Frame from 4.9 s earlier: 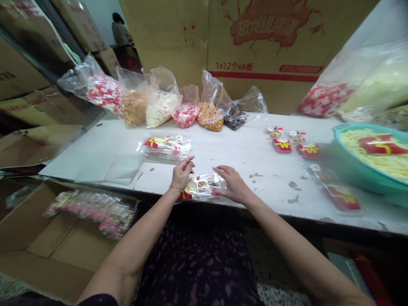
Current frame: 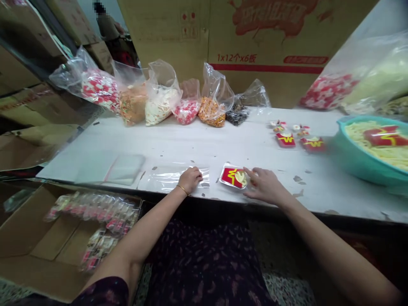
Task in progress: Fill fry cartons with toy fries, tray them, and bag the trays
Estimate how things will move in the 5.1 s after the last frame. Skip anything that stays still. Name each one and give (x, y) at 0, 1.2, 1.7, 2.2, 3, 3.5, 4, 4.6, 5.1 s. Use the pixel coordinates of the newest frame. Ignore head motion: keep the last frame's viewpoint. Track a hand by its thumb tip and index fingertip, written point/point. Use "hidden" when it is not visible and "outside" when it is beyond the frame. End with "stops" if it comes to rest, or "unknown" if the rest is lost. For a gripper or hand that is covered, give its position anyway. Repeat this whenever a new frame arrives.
clear tray with red fry carton: (240, 178) (218, 180) (217, 177) (220, 176) (212, 184) (213, 181) (215, 179) (198, 181) (182, 142)
clear plastic bag: (175, 178) (174, 182) (172, 183) (171, 183) (168, 184) (176, 186) (185, 191) (199, 180) (182, 142)
clear tray with red fry carton: (283, 135) (283, 135) (283, 135) (283, 135) (283, 135) (283, 135) (283, 135) (283, 135) (273, 143)
left hand: (201, 178)/(201, 180) (196, 173)/(195, 169) (195, 172)/(194, 174) (193, 170)/(194, 173) (195, 178)/(202, 172) (198, 181)/(200, 182) (201, 179)/(204, 181) (217, 189)/(218, 169) (191, 152)/(192, 139)
right hand: (244, 191)/(244, 168) (223, 194)/(222, 170) (217, 185)/(213, 173) (215, 189)/(212, 170) (217, 197)/(205, 179) (209, 189)/(203, 181) (236, 172)/(234, 174) (275, 146)/(277, 144) (270, 149)/(277, 144)

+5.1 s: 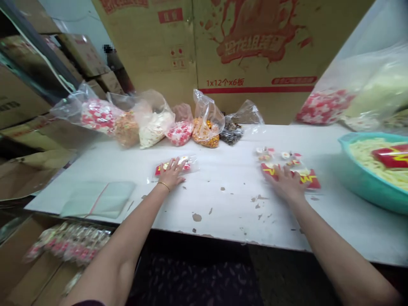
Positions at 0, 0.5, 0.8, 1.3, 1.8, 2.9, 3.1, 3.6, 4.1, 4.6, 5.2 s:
clear tray with red fry carton: (269, 166) (246, 188) (215, 202) (219, 203) (230, 205) (224, 211) (231, 201) (223, 200) (213, 211) (208, 215) (204, 216)
clear plastic bag: hidden hidden hidden hidden (101, 201) (164, 212) (167, 215) (169, 215) (160, 219) (157, 219) (167, 228)
left hand: (182, 178)/(183, 163) (117, 200)/(116, 197) (117, 200)/(117, 200) (117, 203)/(118, 198) (119, 201)/(120, 199) (192, 209)/(193, 211) (186, 208)/(186, 211) (185, 210)/(185, 213) (185, 210)/(186, 213) (186, 199)/(187, 201) (187, 215)/(191, 212)
right hand: (266, 173)/(274, 165) (229, 209)/(235, 194) (221, 218)/(212, 194) (226, 214)/(215, 190) (234, 218)/(230, 193) (226, 226)/(228, 196) (232, 216)/(235, 189) (223, 214)/(227, 188) (216, 228)/(216, 198) (215, 233)/(209, 202) (216, 236)/(204, 203)

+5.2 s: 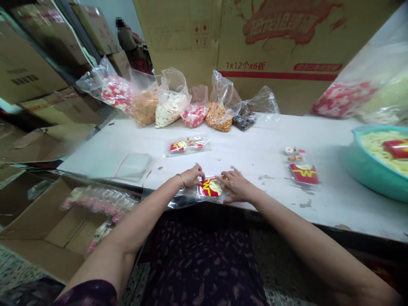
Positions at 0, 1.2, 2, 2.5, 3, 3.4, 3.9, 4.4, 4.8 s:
clear tray with red fry carton: (215, 187) (207, 179) (190, 140) (187, 142) stops
clear plastic bag: (182, 194) (209, 180) (190, 140) (187, 142) stops
clear tray with red fry carton: (302, 167) (302, 167) (267, 168) (257, 175) (252, 178) (246, 182) (241, 180) (234, 180) (234, 180)
clear plastic bag: hidden hidden hidden hidden (125, 167) (175, 181) (188, 183) (187, 188) (184, 185)
left hand: (200, 185)/(203, 183) (217, 193)/(219, 169) (182, 148)/(178, 131) (138, 169)/(139, 170) (140, 170)/(140, 171) (194, 178)/(194, 179) (210, 178)/(209, 181) (209, 180)/(210, 182) (206, 181)/(207, 183)
right hand: (225, 203)/(216, 177) (274, 178)/(272, 174) (259, 182)/(253, 168) (257, 178)/(249, 165) unknown

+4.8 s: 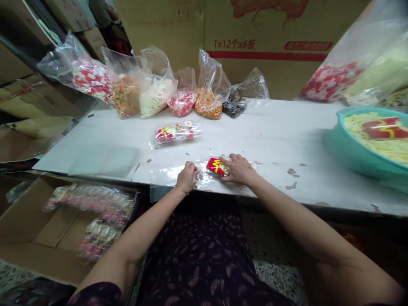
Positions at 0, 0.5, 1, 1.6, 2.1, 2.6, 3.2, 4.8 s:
clear tray with red fry carton: (177, 137) (177, 137) (177, 137) (177, 137) (177, 137) (177, 137) (177, 137) (76, 219)
clear tray with red fry carton: (177, 132) (177, 132) (177, 132) (177, 132) (177, 132) (177, 132) (177, 132) (74, 216)
clear plastic bag: (177, 132) (177, 132) (177, 132) (177, 132) (177, 132) (177, 132) (177, 132) (74, 216)
clear tray with red fry carton: (224, 168) (217, 173) (215, 174) (210, 176) (210, 174) (215, 172) (194, 177) (81, 219)
clear plastic bag: (174, 177) (172, 177) (169, 179) (173, 178) (175, 180) (177, 178) (194, 177) (81, 219)
left hand: (198, 171)/(198, 173) (195, 170)/(196, 172) (194, 162)/(193, 164) (193, 170)/(200, 165) (196, 174)/(200, 170) (201, 172)/(202, 172) (196, 155)/(197, 148) (55, 215)/(45, 217)
right hand: (221, 180)/(220, 158) (216, 183)/(213, 161) (217, 185)/(210, 163) (215, 186)/(203, 165) (208, 176)/(202, 171) (232, 168)/(234, 170) (225, 169)/(224, 163) (131, 198)/(122, 180)

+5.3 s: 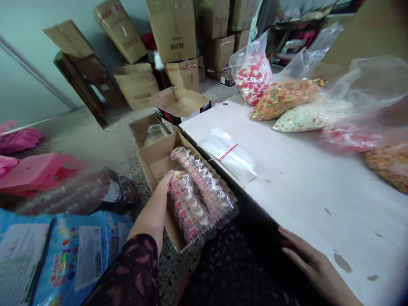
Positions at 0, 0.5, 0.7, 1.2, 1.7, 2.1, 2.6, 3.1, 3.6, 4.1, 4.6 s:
bundle of clear bags with red band: (228, 154) (228, 154) (228, 154) (216, 162) (207, 180) (197, 201) (201, 218) hidden hidden hidden hidden
right hand: (286, 250)/(277, 230) (298, 225)/(290, 216) (259, 161)/(261, 153) (227, 170)/(227, 160) (254, 214)/(250, 207) (328, 298)/(315, 275) outside unknown

